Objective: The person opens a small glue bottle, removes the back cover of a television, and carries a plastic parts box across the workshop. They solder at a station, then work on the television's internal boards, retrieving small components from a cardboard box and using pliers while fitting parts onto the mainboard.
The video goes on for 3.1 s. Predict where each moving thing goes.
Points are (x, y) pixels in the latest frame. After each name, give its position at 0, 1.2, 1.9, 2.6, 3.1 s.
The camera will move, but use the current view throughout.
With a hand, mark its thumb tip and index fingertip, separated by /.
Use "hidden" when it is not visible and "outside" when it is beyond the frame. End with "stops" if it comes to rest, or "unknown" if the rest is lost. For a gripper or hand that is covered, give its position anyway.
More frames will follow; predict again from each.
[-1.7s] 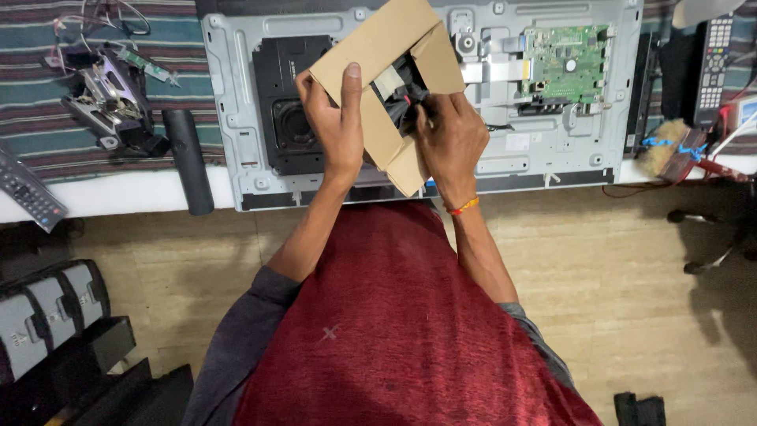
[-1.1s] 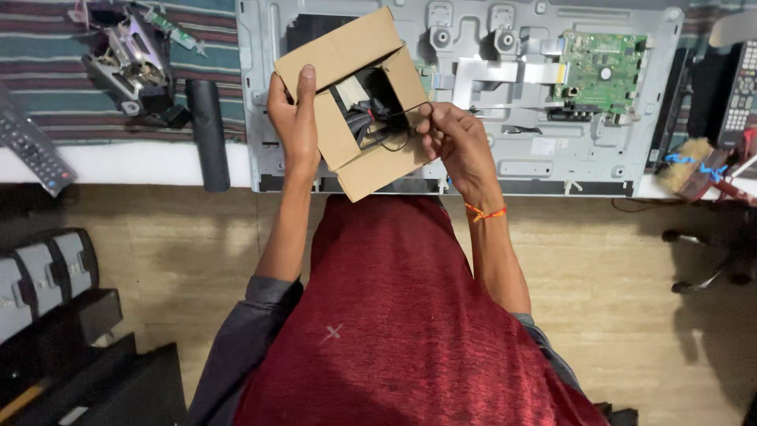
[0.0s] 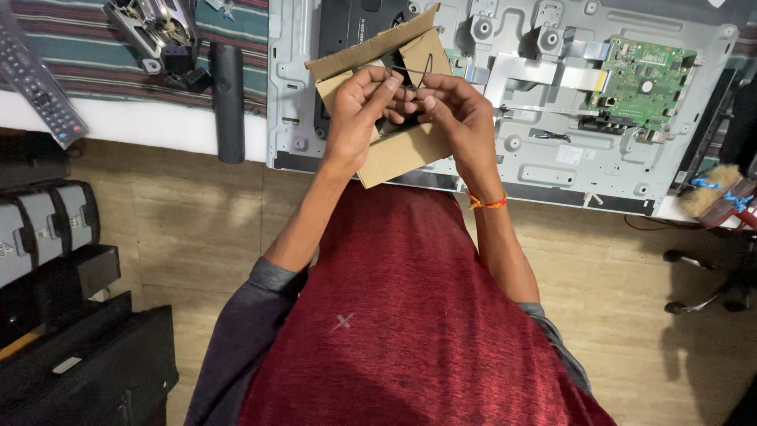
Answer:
thin black wire: (416, 78) (438, 79) (432, 91) (426, 141) (430, 151)
left hand: (393, 81)/(398, 81) (413, 113)/(405, 95) (413, 110)/(406, 93) (422, 176)/(416, 154) (452, 190)/(451, 183)
right hand: (428, 99)/(426, 83) (489, 70)/(477, 69) (469, 110)/(451, 125) (444, 158)/(448, 130) (492, 189)/(483, 184)

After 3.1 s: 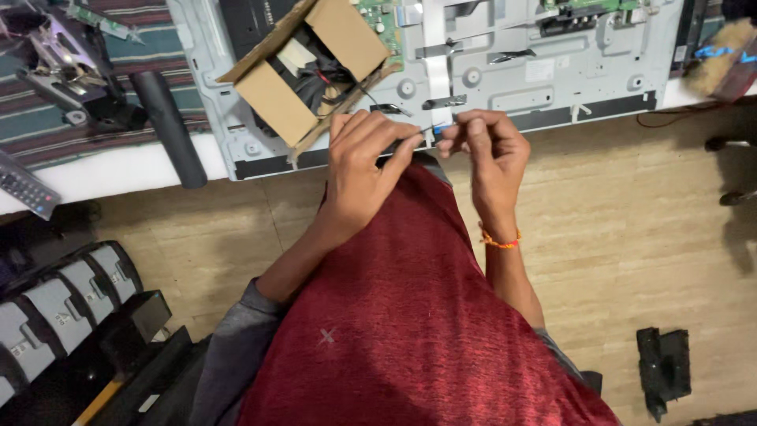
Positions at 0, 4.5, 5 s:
right hand: (468, 129)/(457, 126) (434, 176)/(433, 170) (365, 151)/(382, 153)

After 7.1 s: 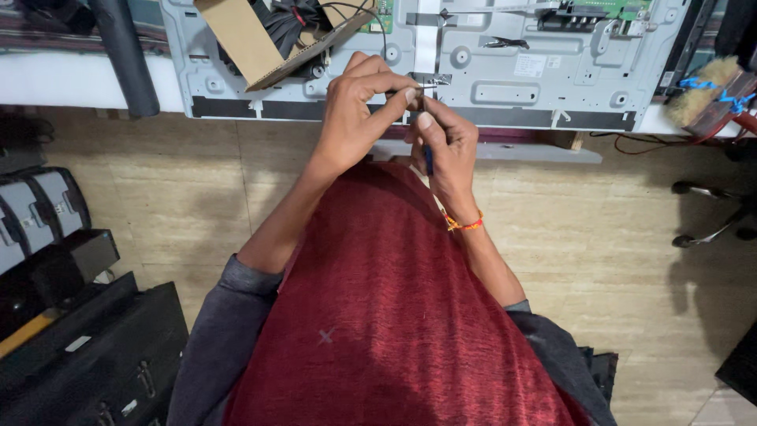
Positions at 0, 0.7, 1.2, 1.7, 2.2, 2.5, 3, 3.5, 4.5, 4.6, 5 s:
small cardboard box: (284, 33) (284, 33) (284, 33) (284, 33) (284, 33) outside outside outside outside outside outside
thin black wire: (378, 30) (373, 44) (363, 29) (353, 13) (353, 13) outside outside outside outside outside outside
blue-handled snips: (425, 136) (408, 141) (402, 141) (461, 90) (451, 33) (448, 33) (442, 33) stops
left hand: (407, 95)/(412, 85) (397, 98)/(406, 75) (407, 100)/(403, 97) (343, 86)/(336, 88) (280, 89)/(272, 86) (314, 80)/(304, 69) (297, 61)/(289, 45) (291, 76)/(282, 57) (282, 74)/(274, 56) (283, 58)/(273, 46) (271, 41)/(263, 20)
right hand: (424, 115)/(412, 99) (410, 117)/(390, 108) (401, 120)/(383, 118) (446, 87)/(462, 69) (420, 44)/outside (359, 1)/outside outside outside outside outside outside

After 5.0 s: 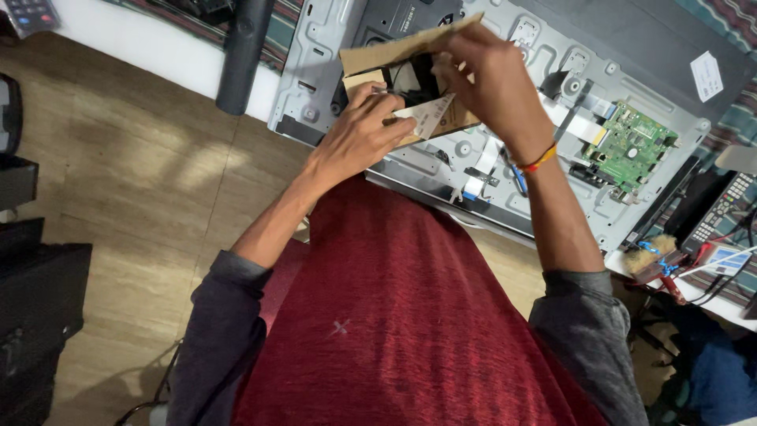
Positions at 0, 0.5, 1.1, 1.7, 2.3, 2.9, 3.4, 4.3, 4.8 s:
small cardboard box: (408, 83) (404, 73) (400, 72) (396, 89) (397, 89) outside hidden hidden hidden
thin black wire: (396, 80) (397, 75) (379, 76) hidden hidden hidden hidden hidden hidden
short snipped piece of wire: hidden hidden hidden hidden hidden hidden hidden (373, 42) (372, 17)
left hand: (406, 137)/(409, 125) (404, 131)/(407, 117) (400, 134)/(402, 122) (383, 105)/(388, 92) (335, 85)/(333, 79) (339, 43)/(340, 39) (400, 54)/(396, 54) (371, 48)/(375, 33) (379, 21)/(372, 10)
right hand: (442, 68)/(438, 54) (433, 54)/(432, 33) (410, 94)/(408, 83) (410, 74)/(401, 66) (432, 87)/(462, 54) outside outside (419, 48)/(420, 38) (413, 3)/outside

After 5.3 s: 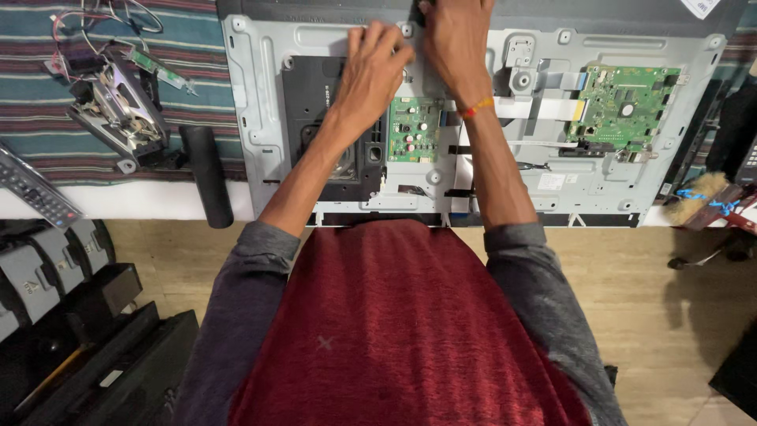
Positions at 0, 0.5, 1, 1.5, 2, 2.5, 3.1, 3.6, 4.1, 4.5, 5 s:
short snipped piece of wire: (404, 63) (406, 66) (395, 68) (384, 69) (380, 72) (379, 71) hidden hidden hidden hidden (371, 70)
left hand: (403, 68)/(409, 54) (403, 70)/(399, 62) (398, 89)/(396, 81) (383, 63)/(380, 61) (382, 66)/(379, 63) (381, 65)/(379, 62) (379, 73)/(376, 62) (382, 76)/(383, 61) (372, 65)/(372, 54) stops
right hand: (427, 5)/(431, 4) (413, 72)/(423, 52) (397, 86)/(399, 70) (386, 74)/(394, 71) (382, 76)/(390, 74) (381, 76)/(389, 74) (383, 78)/(389, 67) (394, 82)/(393, 66) (378, 79)/(384, 70) stops

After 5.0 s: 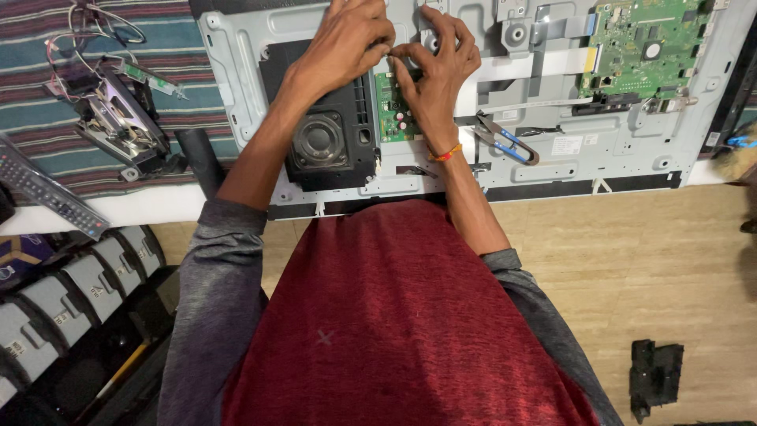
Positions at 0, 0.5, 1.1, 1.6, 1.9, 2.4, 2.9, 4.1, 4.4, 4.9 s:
short snipped piece of wire: (389, 53) (388, 52) (387, 50) (394, 50) (398, 48) (390, 50) hidden hidden (379, 32) (380, 34)
left hand: (385, 47)/(385, 41) (394, 51)/(390, 41) (378, 52)/(379, 40) (392, 52)/(391, 40) (390, 51)/(391, 40) (384, 53)/(383, 40) (386, 43)/(384, 37) (381, 41)/(376, 33) (383, 19)/(380, 14) (374, 33)/(376, 24)
right hand: (391, 62)/(399, 56) (393, 60)/(403, 51) (390, 59)/(398, 52) (392, 58)/(401, 57) (403, 56)/(409, 46) (390, 57)/(399, 50) (394, 57)/(399, 51) (385, 48)/(394, 47) (386, 45)/(393, 41) (386, 42)/(395, 38)

